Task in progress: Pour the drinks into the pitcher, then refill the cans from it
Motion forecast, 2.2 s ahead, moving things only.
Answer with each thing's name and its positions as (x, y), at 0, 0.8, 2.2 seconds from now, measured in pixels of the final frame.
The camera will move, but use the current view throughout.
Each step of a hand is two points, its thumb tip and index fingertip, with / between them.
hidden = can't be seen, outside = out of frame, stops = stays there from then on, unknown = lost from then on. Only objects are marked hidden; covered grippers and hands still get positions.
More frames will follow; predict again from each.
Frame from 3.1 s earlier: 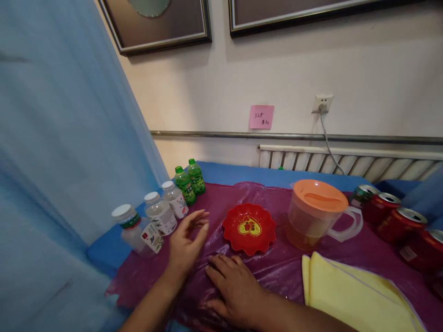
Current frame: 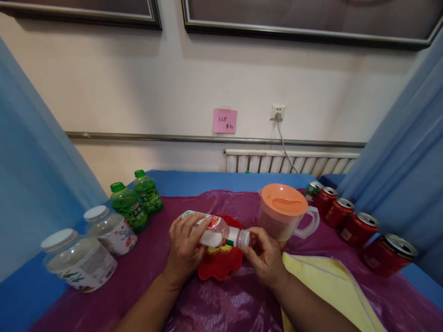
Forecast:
right hand: (243, 247)/(244, 236) (240, 250)/(241, 240) (240, 251)/(245, 226)

